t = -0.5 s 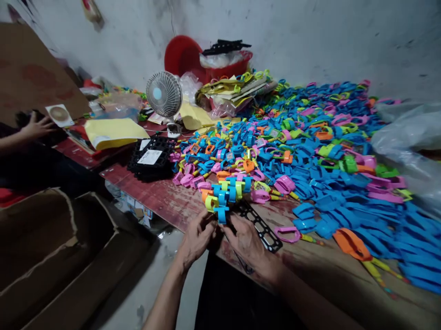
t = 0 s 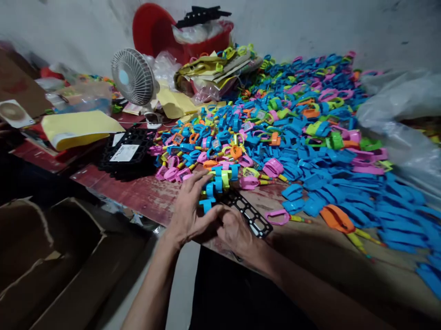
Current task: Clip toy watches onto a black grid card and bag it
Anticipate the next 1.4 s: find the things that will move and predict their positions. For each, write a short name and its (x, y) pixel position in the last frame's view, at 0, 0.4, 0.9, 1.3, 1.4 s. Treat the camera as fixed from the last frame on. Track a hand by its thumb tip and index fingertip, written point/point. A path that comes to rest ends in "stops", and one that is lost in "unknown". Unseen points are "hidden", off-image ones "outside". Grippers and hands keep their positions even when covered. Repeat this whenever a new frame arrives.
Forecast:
black grid card with toy watches: (233, 205) (240, 215) (234, 206) (227, 215) (226, 216)
pink toy watch: (277, 217) (280, 216) (267, 192) (230, 199) (233, 200)
left hand: (222, 203)/(215, 172) (218, 201)/(216, 175) (214, 194)/(216, 171) stops
right hand: (218, 218)/(208, 216) (280, 218)/(273, 215) (270, 211)/(271, 209) (224, 206)/(219, 200) (224, 207)/(218, 203)

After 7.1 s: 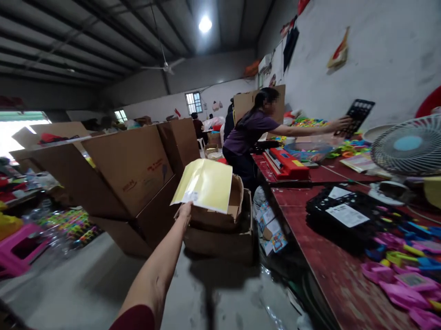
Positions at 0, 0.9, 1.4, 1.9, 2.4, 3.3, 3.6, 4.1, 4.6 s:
yellow label sheet: hidden (205, 205) (205, 208) (251, 231) stops

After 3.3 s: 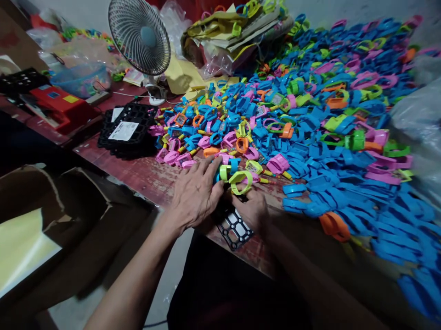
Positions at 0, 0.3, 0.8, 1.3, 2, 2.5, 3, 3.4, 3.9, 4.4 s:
black grid card with toy watches: (229, 211) (228, 211) (225, 212) (228, 216) (224, 208) (227, 222) (224, 210) (236, 210) (239, 210) (236, 215)
lime green toy watch: (240, 182) (236, 190) (229, 189) (228, 189) (230, 187) (229, 188) (232, 188) (237, 188) (237, 183) (234, 190)
left hand: (223, 181)/(222, 158) (220, 182)/(221, 158) (227, 198)/(221, 158) (232, 201)/(222, 155) (205, 160)/(198, 143) (241, 189)/(229, 150) (189, 156)/(205, 148) (196, 158)/(204, 147) (235, 192)/(226, 156) (226, 193)/(224, 164)
right hand: (230, 192)/(231, 190) (230, 195)/(228, 195) (228, 199)/(222, 199) (230, 200)/(220, 196) (228, 197)/(219, 192) unknown

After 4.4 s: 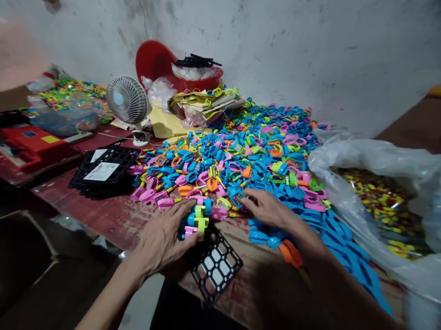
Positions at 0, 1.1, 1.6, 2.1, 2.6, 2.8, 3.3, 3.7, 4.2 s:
black grid card with toy watches: (208, 254) (210, 253) (207, 253) (207, 258) (201, 260) (202, 261) (203, 252) (201, 249) (202, 255)
blue toy watch: hidden hidden (236, 203) (218, 227) hidden hidden hidden hidden hidden
pink toy watch: (240, 200) (240, 200) (240, 200) (240, 200) (240, 200) (240, 200) (240, 200) (231, 206) (220, 213)
left hand: (195, 229)/(194, 201) (199, 217)/(195, 193) (201, 214)/(197, 192) (202, 219)/(202, 196) (214, 224)/(200, 187) (212, 218)/(204, 193) (201, 215)/(196, 193) (203, 217)/(199, 192) (204, 212)/(206, 195)
right hand: (239, 198)/(243, 205) (244, 188)/(239, 192) (228, 208)/(230, 213) (212, 231)/(209, 235) (206, 233)/(200, 231) (210, 236)/(201, 228) (237, 206)/(231, 207) (232, 212)/(227, 211) (212, 222)/(212, 228)

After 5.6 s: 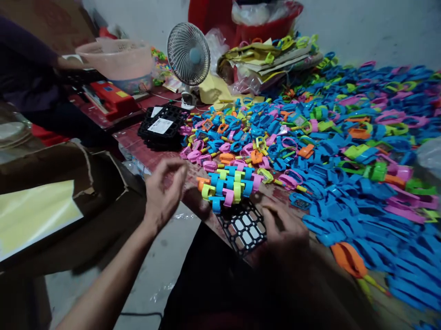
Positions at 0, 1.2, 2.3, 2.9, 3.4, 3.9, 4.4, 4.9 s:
blue toy watch: (216, 204) (217, 199) (219, 201) (218, 203) (208, 203) (200, 203) (211, 199) (213, 201)
pink toy watch: (229, 197) (225, 194) (231, 194) (232, 197) (218, 197) (210, 196) (221, 192) (226, 192)
lime green toy watch: (238, 192) (235, 190) (241, 189) (242, 192) (227, 191) (220, 191) (231, 188) (235, 186)
pink toy watch: hidden hidden hidden (236, 226) (246, 218) (271, 203) stops
lime green toy watch: (265, 175) (265, 175) (265, 175) (265, 175) (265, 175) (265, 175) (265, 175) (240, 215)
left hand: (190, 168)/(193, 165) (220, 216)/(205, 194) (221, 214)/(222, 214) (220, 216)/(222, 211) (217, 213)/(218, 208) (210, 213)/(210, 210) (213, 210)/(216, 207) (214, 212)/(216, 211)
right hand: (260, 208)/(255, 203) (266, 234)/(254, 232) unknown

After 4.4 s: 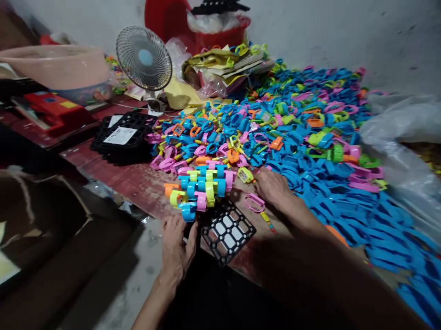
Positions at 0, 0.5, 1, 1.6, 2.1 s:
lime green toy watch: (245, 174) (224, 223) (225, 226) (207, 228) (203, 226)
left hand: (194, 223)/(197, 219) (195, 225)/(198, 224) (195, 225)/(198, 222) (194, 227)/(200, 224) (202, 236)/(199, 213)
right hand: (258, 180)/(254, 179) (208, 234)/(207, 227) (208, 230)/(210, 227) (204, 230)/(200, 233) (206, 234)/(200, 237)

